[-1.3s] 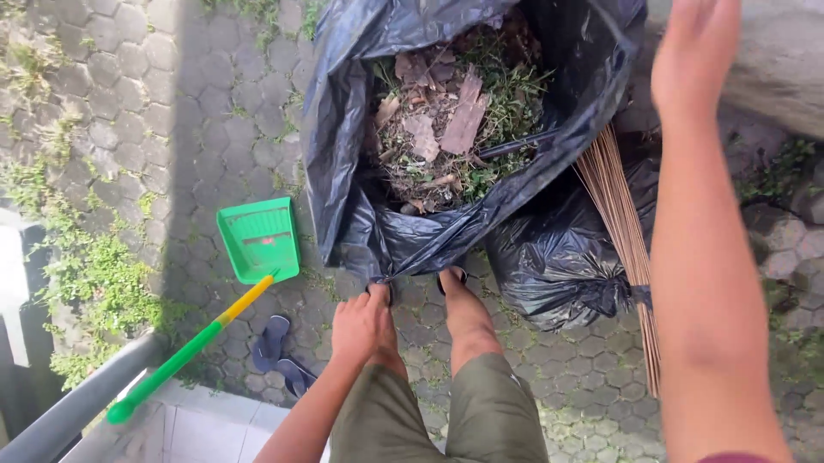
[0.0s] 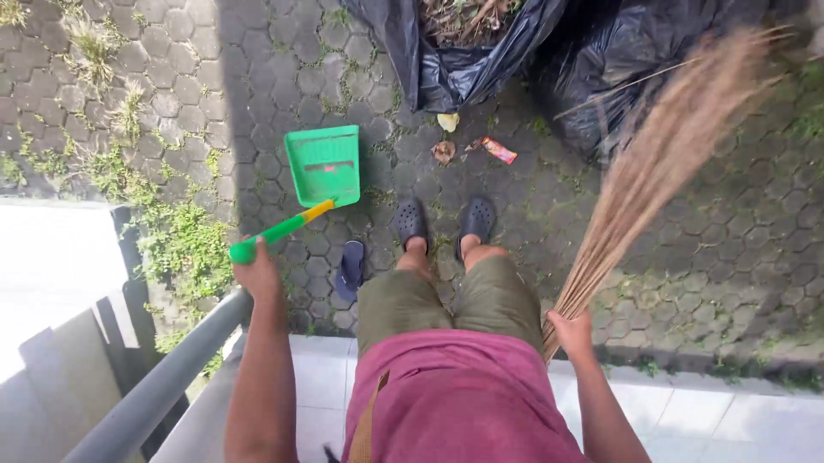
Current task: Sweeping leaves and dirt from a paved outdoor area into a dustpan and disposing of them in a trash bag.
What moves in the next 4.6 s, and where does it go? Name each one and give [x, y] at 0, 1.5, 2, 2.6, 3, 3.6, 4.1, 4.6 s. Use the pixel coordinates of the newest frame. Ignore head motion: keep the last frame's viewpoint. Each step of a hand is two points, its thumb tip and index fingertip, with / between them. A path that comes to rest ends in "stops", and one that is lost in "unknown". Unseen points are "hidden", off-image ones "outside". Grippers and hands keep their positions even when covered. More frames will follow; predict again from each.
green long-handled dustpan: [322, 183] [352, 154] [335, 162] [333, 163] [333, 162] [324, 165] stops
stick broom: [618, 219] [441, 272] [440, 287] [492, 318] [444, 292] [428, 283] [432, 277] [471, 268]
red-orange snack wrapper: [498, 150] [411, 132] [340, 140] stops
crumpled pale yellow scrap: [448, 121] [359, 168] [343, 172] [338, 174] [339, 173] [328, 177] [327, 176] [324, 167]
dry brown leaf: [443, 152] [443, 152] [443, 152] [443, 152] [404, 157] [351, 164] [311, 169] [308, 167]
left hand: [261, 236]/[249, 237] [304, 179]/[309, 174] [287, 194]/[290, 190] [289, 183]/[292, 180] [290, 179]/[293, 176] stops
right hand: [546, 310]/[559, 303] [421, 254]/[434, 246] [418, 255]/[429, 256] [461, 281]/[465, 291] [413, 260]/[411, 258] [395, 254]/[396, 254] [407, 252]/[412, 254] [445, 243]/[450, 236]

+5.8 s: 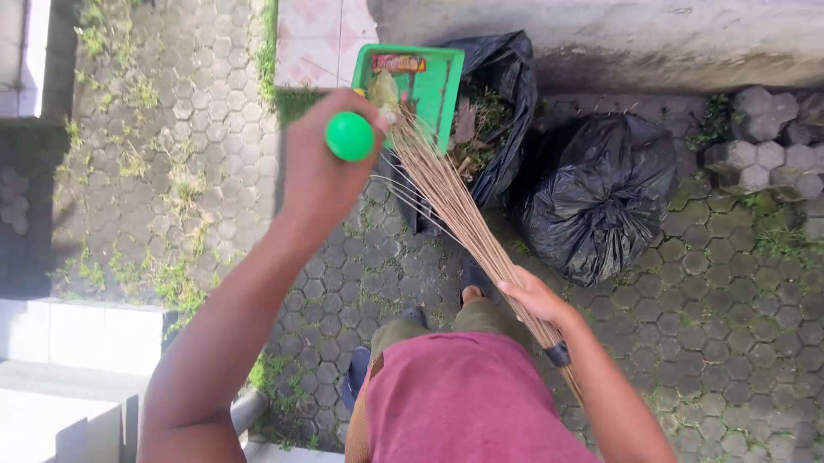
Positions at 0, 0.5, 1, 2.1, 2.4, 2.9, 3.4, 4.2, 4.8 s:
green long-handled dustpan: [402, 100] [456, 38] [471, 23] [402, 54] [396, 42] [430, 72] [441, 74] [446, 104] [747, 362]
stick broom: [489, 255] [532, 249] [522, 242] [534, 246] [507, 246] [536, 280] [580, 314] [573, 298] [583, 425]
red-orange snack wrapper: [398, 62] [432, 78] [449, 110] [449, 110] [449, 110] hidden hidden hidden hidden
crumpled pale yellow scrap: [384, 93] [515, 56] hidden [494, 87] [494, 87] [494, 87] [494, 87] hidden hidden
left hand: [381, 125]/[378, 120] [462, 161]/[483, 148] [473, 186]/[490, 193] [424, 195]/[424, 201] [405, 184]/[398, 192] [419, 206]/[415, 220] [436, 166]/[446, 179] [267, 71]/[245, 70] [733, 205]/[732, 209]
right hand: [499, 281]/[500, 271] [547, 269]/[545, 268] [532, 257]/[532, 258] [549, 275]/[553, 266] [519, 280]/[524, 269] [520, 271]/[537, 258] [543, 297]/[558, 270] [559, 334]/[572, 318] [544, 437]/[555, 439]

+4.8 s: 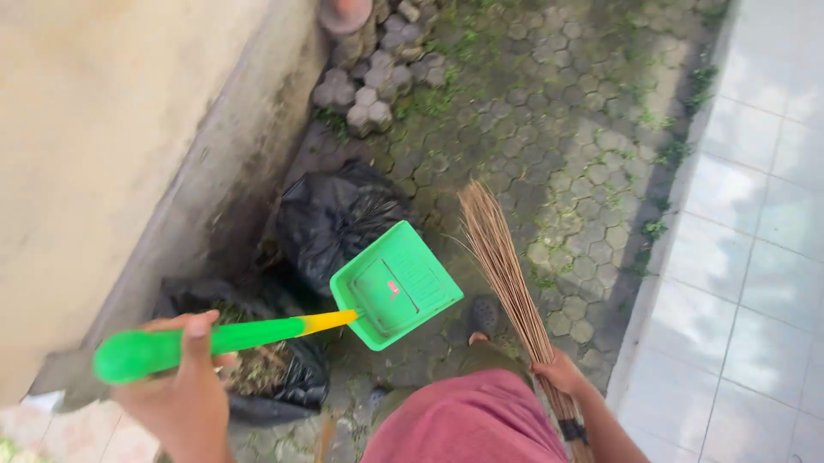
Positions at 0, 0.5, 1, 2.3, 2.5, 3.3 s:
green long-handled dustpan: [376, 296] [498, 153] [480, 89] outside outside outside
stick broom: [530, 328] [619, 340] [602, 258] outside outside outside
left hand: [202, 317]/[209, 315] [412, 146]/[411, 156] [433, 62]/[430, 74] outside outside outside
right hand: [531, 372]/[540, 358] [594, 360]/[595, 371] [596, 273]/[596, 284] outside outside/[683, 0] outside

